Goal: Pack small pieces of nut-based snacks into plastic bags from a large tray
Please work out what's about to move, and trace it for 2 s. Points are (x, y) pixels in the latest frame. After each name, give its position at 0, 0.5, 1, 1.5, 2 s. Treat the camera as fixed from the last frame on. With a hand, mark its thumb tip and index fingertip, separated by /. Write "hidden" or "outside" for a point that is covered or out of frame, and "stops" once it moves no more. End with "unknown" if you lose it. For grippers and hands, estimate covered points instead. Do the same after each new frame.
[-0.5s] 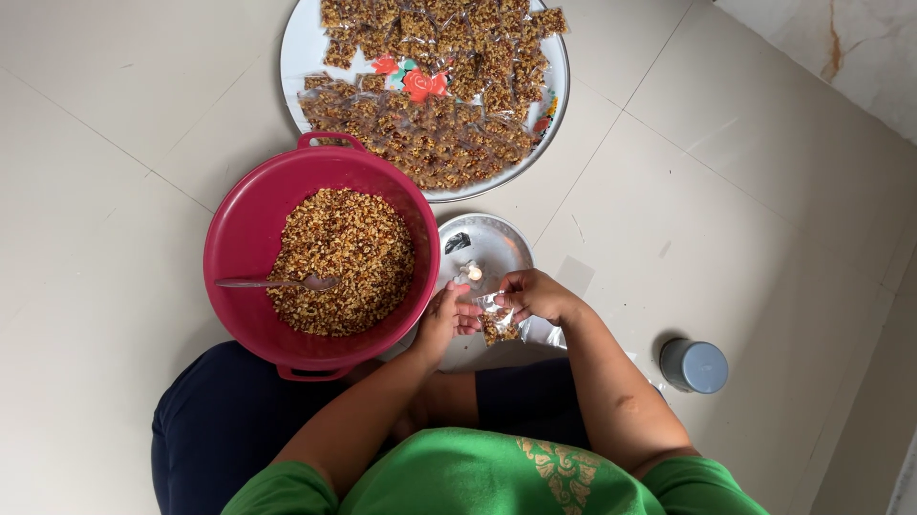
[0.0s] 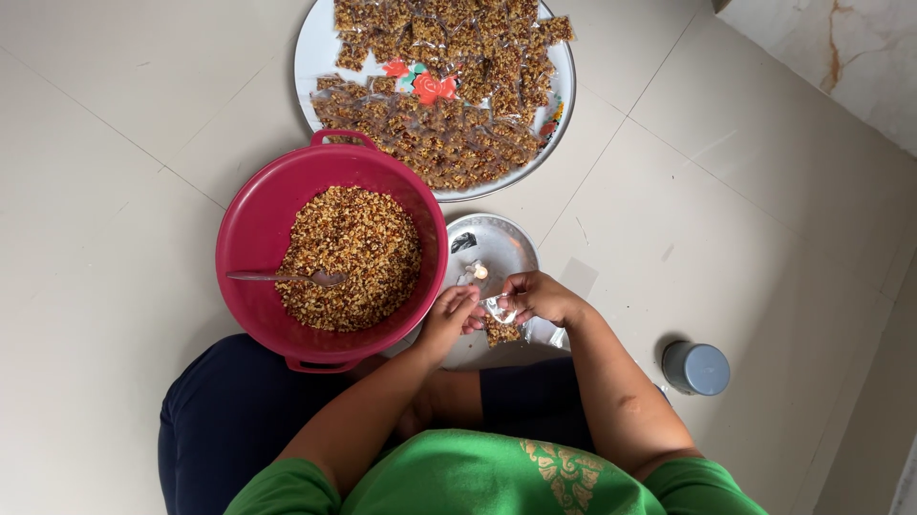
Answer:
left hand: (480, 298)/(478, 291) (476, 302)/(475, 301) (482, 307)/(479, 312) stops
right hand: (496, 304)/(502, 302) (498, 293)/(503, 293) (492, 284)/(494, 289) stops

